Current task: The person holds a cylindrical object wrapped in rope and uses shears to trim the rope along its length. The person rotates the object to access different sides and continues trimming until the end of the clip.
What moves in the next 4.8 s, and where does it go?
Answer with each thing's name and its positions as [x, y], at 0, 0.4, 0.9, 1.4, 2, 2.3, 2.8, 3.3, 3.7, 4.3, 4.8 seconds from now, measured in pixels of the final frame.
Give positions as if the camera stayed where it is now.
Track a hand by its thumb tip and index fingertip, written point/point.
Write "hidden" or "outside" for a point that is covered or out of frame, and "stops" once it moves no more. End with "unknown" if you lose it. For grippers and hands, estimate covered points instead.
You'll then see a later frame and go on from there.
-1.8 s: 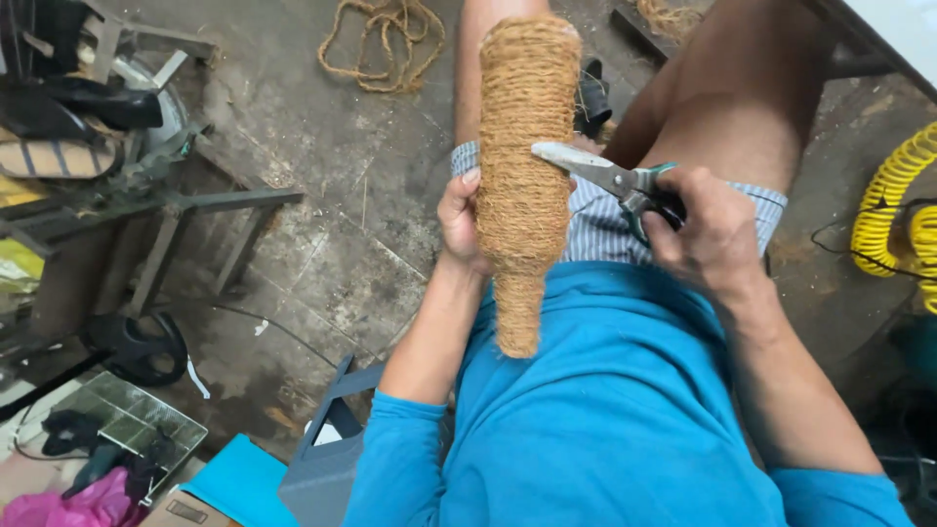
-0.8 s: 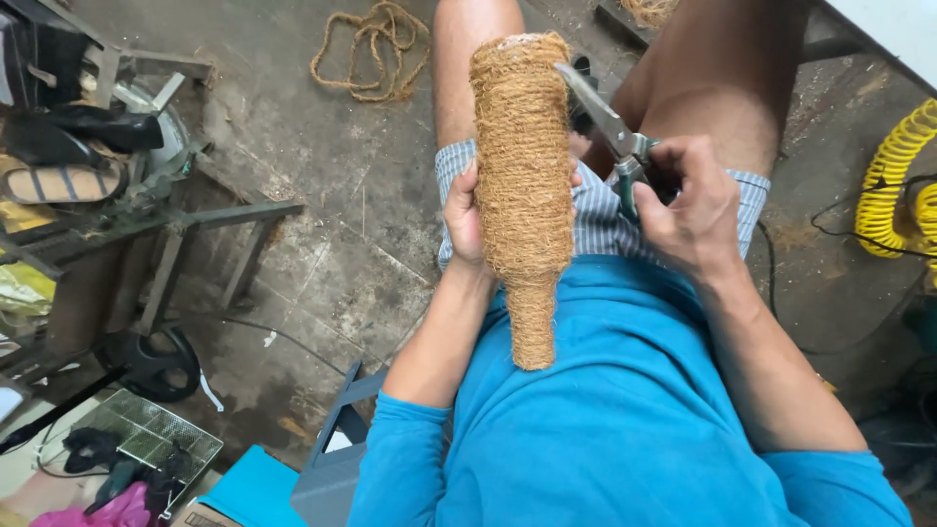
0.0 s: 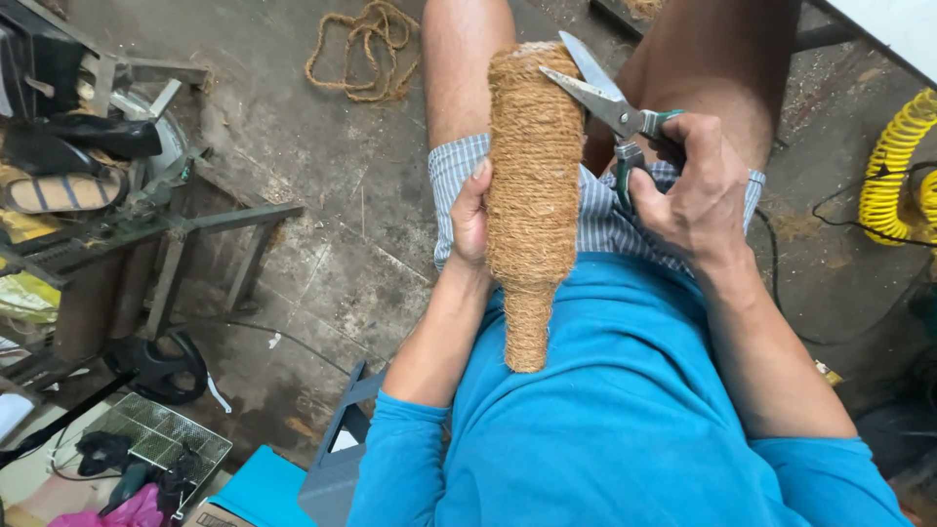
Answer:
rope-wrapped bottle: [533, 187] [523, 183] [514, 176] [524, 177] [509, 173] [517, 176] [507, 180] [504, 211] [509, 216] [503, 201] [500, 192]
green-handled metal shears: [627, 122] [625, 127] [617, 157] [606, 129] [628, 138] [613, 139] [632, 126] [636, 140] [651, 153] [624, 145] [611, 158]
left hand: [485, 167]/[516, 140] [477, 163]/[539, 137] [471, 162]/[507, 135] [492, 163]/[499, 117] [457, 160]/[537, 133] [474, 167]/[519, 136] [461, 166]/[547, 145] [458, 188]/[557, 193] [466, 193]/[556, 196] [451, 191]/[539, 178] [450, 173]/[531, 157]
right hand: [634, 163]/[672, 130] [633, 173]/[670, 134] [627, 205]/[660, 154] [631, 169]/[661, 130] [636, 185]/[672, 143] [630, 172]/[653, 144] [636, 172]/[673, 135] [658, 185]/[683, 138] [679, 188]/[696, 154] [630, 194]/[662, 147] [623, 199]/[651, 150]

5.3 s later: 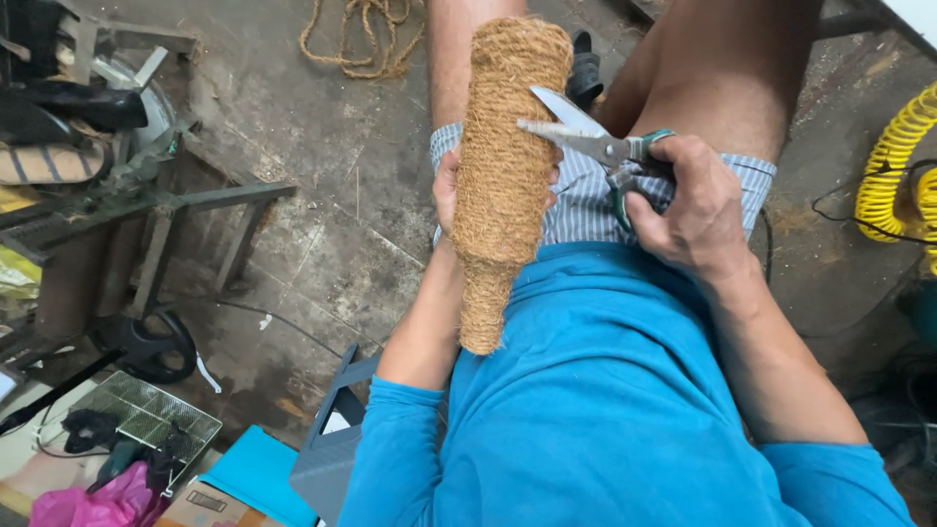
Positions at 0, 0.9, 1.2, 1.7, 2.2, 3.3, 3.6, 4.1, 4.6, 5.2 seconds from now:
rope-wrapped bottle: [505, 165] [493, 138] [498, 138] [471, 123] [457, 124] [482, 124] [454, 127] [450, 110] [467, 106] [496, 105]
green-handled metal shears: [612, 151] [610, 200] [606, 190] [588, 234] [607, 205] [613, 134] [619, 115] [575, 132] [560, 130] [616, 83]
left hand: [449, 150]/[533, 136] [446, 123]/[505, 105] [436, 113]/[531, 110] [410, 102]/[498, 70] [394, 107]/[491, 61] [426, 114]/[520, 83] [391, 128]/[507, 72] [403, 102]/[492, 58] [425, 99]/[516, 45] [455, 96]/[531, 68]
right hand: [619, 191]/[657, 149] [638, 237]/[656, 188] [640, 216]/[650, 183] [620, 273]/[626, 215] [628, 234]/[643, 197] [605, 169]/[627, 132] [613, 153]/[607, 126] [572, 183]/[589, 118] [584, 163]/[583, 114] [604, 125]/[623, 72]

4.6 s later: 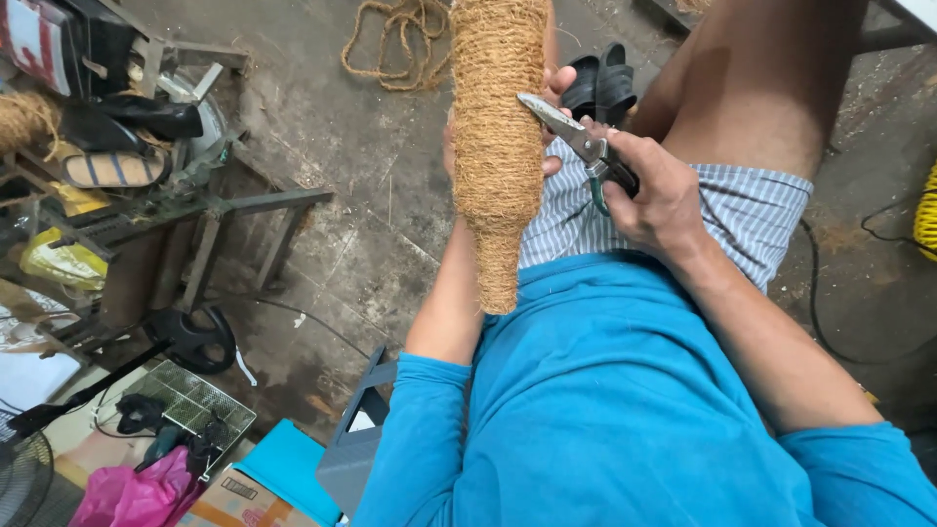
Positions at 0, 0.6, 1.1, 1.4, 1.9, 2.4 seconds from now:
rope-wrapped bottle: [498, 124] [527, 123] [535, 142] [535, 132] [508, 110] [482, 109]
green-handled metal shears: [589, 148] [646, 104] [611, 106] [629, 111] [606, 189] [604, 187]
left hand: [458, 119]/[548, 66] [486, 115]/[561, 88] [489, 114]/[553, 103] [484, 106]/[568, 102] [454, 93]/[536, 70] [421, 89]/[505, 49]
right hand: [611, 181]/[612, 134] [633, 144]/[653, 92] [614, 159]/[630, 101] [629, 164]/[648, 98] [617, 235]/[621, 172] [615, 239]/[624, 168]

